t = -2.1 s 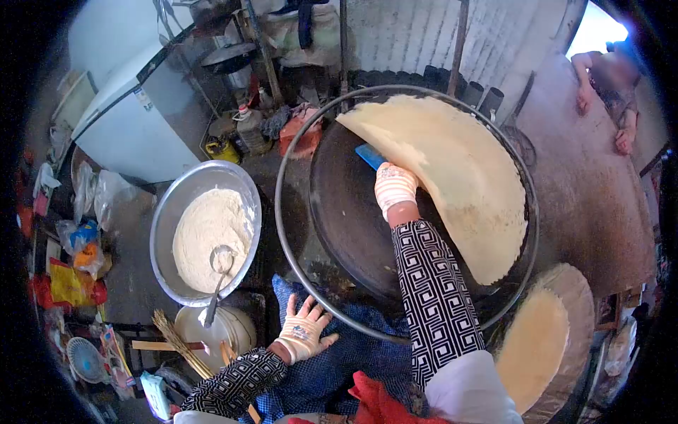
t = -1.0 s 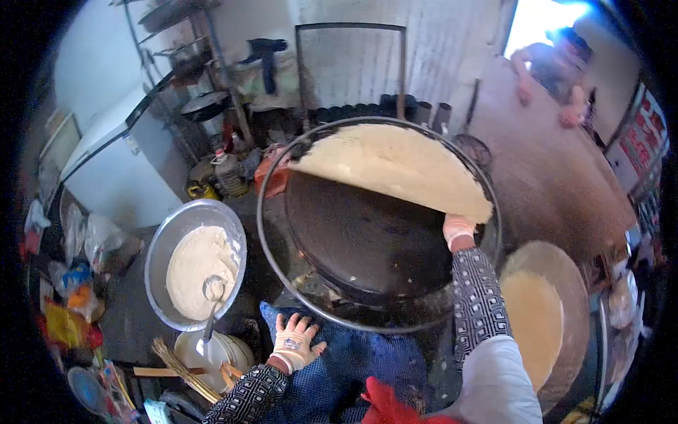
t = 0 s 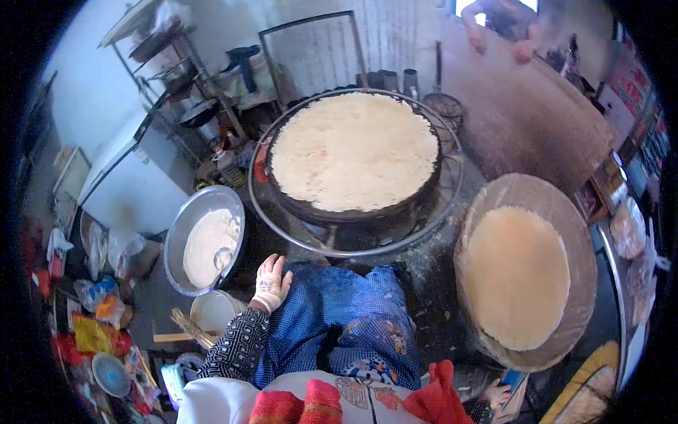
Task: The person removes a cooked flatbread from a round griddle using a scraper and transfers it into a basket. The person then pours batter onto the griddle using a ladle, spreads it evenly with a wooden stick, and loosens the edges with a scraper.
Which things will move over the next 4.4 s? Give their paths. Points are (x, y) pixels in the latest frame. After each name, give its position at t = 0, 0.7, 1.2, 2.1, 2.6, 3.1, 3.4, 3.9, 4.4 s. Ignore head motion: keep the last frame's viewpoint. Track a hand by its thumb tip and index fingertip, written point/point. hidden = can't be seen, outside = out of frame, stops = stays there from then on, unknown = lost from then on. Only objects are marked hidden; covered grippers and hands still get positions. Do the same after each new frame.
large cooked flatbread: (355, 152) (355, 152) (346, 155) (346, 153) (355, 171) (477, 226) (591, 225) (526, 267) (515, 269)
left hand: (289, 275)/(282, 257) (314, 248)/(305, 243) (265, 222)/(259, 208) (329, 246)/(322, 224) (345, 213)/(340, 199) (329, 258)/(314, 244) (328, 258)/(315, 246) (312, 254)/(301, 242) (325, 256)/(310, 246)
right hand: (501, 382)/(512, 386) (413, 284)/(418, 274) (299, 217)/(305, 198) (348, 201)/(349, 182) (397, 214)/(395, 216) (559, 199)/(560, 201) (609, 164)/(615, 164) (484, 301)/(487, 298) (476, 296)/(478, 299)

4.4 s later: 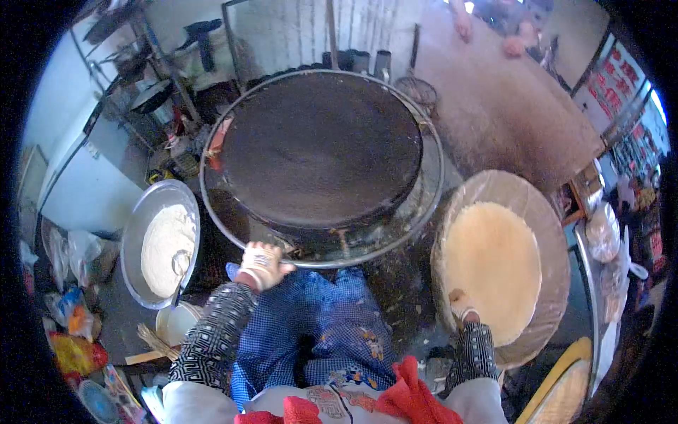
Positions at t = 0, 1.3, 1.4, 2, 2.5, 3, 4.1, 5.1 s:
long wooden spreading stick: hidden (186, 324) (189, 329) (180, 338) (168, 341) (134, 320) (400, 223) (312, 256)
straw brush: (157, 341) (157, 347) (161, 346) (190, 358) (188, 352) (155, 343) stops
left hand: (294, 268)/(276, 255) (173, 343)/(155, 343) (174, 344)/(155, 347) (205, 373)/(184, 357) (209, 377)/(189, 362) (154, 337)/(141, 336) (331, 291)/(322, 278) (176, 295)/(177, 298)
right hand: (453, 297)/(454, 298) (202, 331)/(205, 327) (211, 336)/(212, 332) (195, 346)/(200, 344) (187, 349)/(191, 349) (211, 364)/(208, 358) (372, 312)/(367, 316) (338, 348)/(343, 348)

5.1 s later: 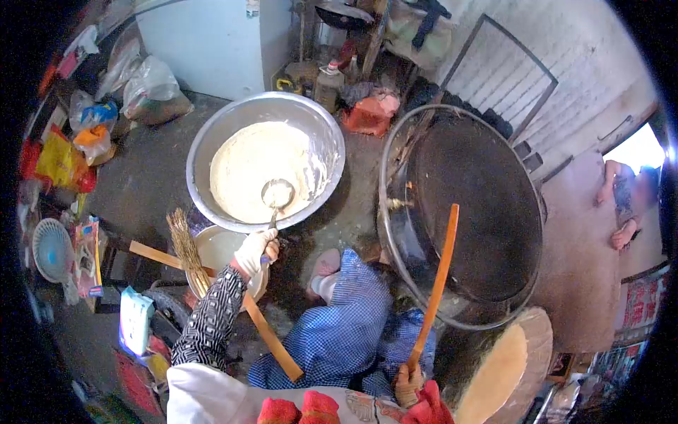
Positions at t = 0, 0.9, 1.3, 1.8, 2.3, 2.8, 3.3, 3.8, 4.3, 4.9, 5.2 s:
metal ladle with blue handle: (274, 212) (286, 209) (271, 233) (263, 208) (430, 217) (461, 243) (483, 223) (266, 176) (271, 201) (257, 217) (257, 217)
long wooden spreading stick: (438, 288) (439, 286) (523, 351) (477, 293) (505, 246) (522, 257) (525, 259) (468, 259) (481, 256) (498, 253) (503, 254)
left hand: (276, 228)/(275, 232) (275, 236)/(276, 227) (269, 250)/(266, 263) (276, 250)/(286, 251) (447, 296)/(445, 266) (426, 258)/(456, 250) (449, 274)/(470, 257) (273, 231)/(270, 209) (315, 243)/(313, 220) (432, 318)/(442, 296) (433, 315)/(442, 294)
right hand: (407, 370)/(407, 370) (402, 371)/(401, 373) (475, 370)/(463, 368) (429, 348)/(422, 348) (465, 294)/(464, 299) (483, 297)/(483, 300) (483, 299)/(482, 304) (469, 319)/(467, 323) (473, 302)/(472, 308) (486, 302)/(486, 307) (490, 302)/(490, 307)

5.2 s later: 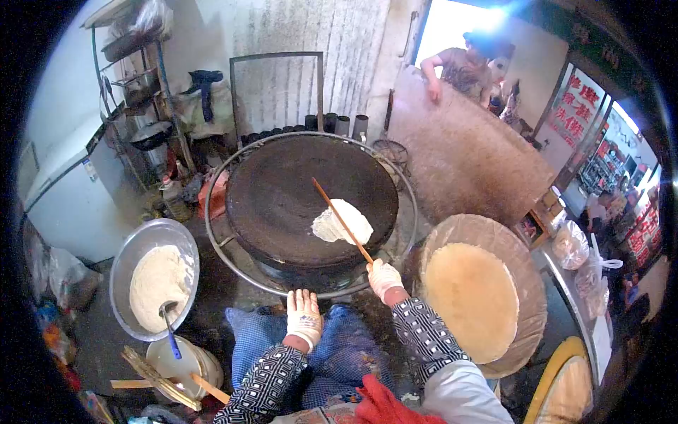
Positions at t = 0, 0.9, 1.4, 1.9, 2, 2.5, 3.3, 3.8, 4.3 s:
long wooden spreading stick: (343, 222) (347, 219) (350, 222) (322, 238) (353, 243) (337, 219) (335, 231) (332, 218) (343, 219)
left hand: (319, 313)/(311, 292) (298, 306)/(288, 290) (280, 300)/(272, 285) (266, 294)/(258, 279) (283, 302)/(274, 285) (267, 297)/(264, 284) (244, 284)/(238, 270) (295, 310)/(287, 290) (271, 300)/(264, 283)

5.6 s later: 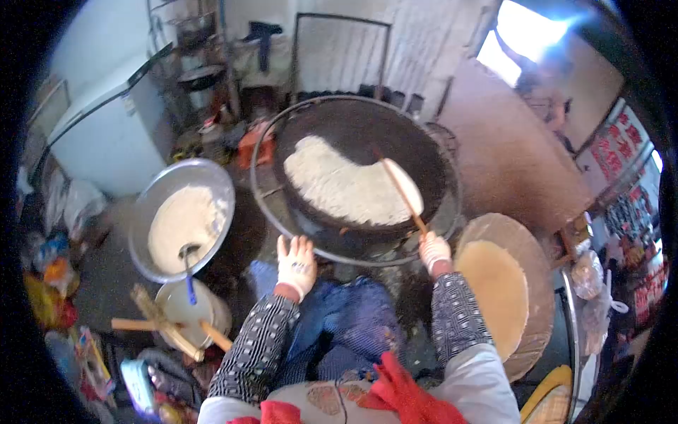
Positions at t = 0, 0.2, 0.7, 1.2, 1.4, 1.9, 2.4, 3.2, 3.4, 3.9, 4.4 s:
long wooden spreading stick: (402, 193) (355, 211) (398, 187) (384, 202) (396, 187) (407, 190) (393, 202) (399, 190) (395, 190) (399, 188) (402, 196)
round griddle with metal ring: (358, 170) (356, 171) (363, 169) (368, 168) (363, 169) (368, 168) (372, 170) (354, 174) (352, 173) (355, 173) (359, 172)
left hand: (311, 261)/(307, 242) (306, 258)/(299, 238) (286, 245)/(282, 226) (329, 275)/(322, 251) (318, 266)/(313, 244) (303, 256)/(296, 238) (284, 237)/(282, 224) (321, 269)/(318, 250) (313, 258)/(311, 244) (299, 252)/(294, 235) (330, 271)/(324, 251)
right hand: (419, 237)/(425, 240) (402, 252)/(410, 253) (416, 236)/(422, 239) (418, 245)/(425, 250) (416, 237)/(423, 241) (424, 238)/(430, 243) (422, 244)/(428, 248) (419, 238)/(426, 244) (419, 236)/(427, 237) (420, 238)/(427, 241) (422, 244)/(430, 247)

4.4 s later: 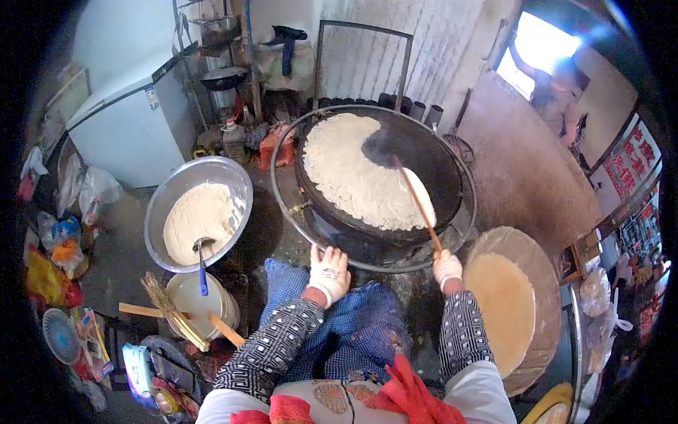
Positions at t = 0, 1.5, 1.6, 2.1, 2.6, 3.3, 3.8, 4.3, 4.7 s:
long wooden spreading stick: (417, 204) (415, 208) (421, 198) (390, 203) (416, 200) (411, 198) (422, 201) (415, 210) (425, 203)
round griddle with metal ring: (377, 178) (382, 173) (382, 176) (374, 172) (381, 174) (382, 175) (385, 175) (391, 176) (391, 177)
left hand: (343, 272)/(339, 252) (334, 264)/(329, 242) (349, 277)/(344, 254) (322, 261)/(319, 240) (307, 250)/(303, 231) (324, 264)/(320, 243) (313, 252)/(307, 233) (341, 264)/(337, 245) (348, 282)/(348, 258)
right hand: (434, 252)/(442, 255) (432, 249)/(439, 253) (436, 245)/(443, 250) (419, 253)/(427, 255) (432, 247)/(438, 252) (429, 249)/(436, 253) (436, 250)/(444, 254) stops

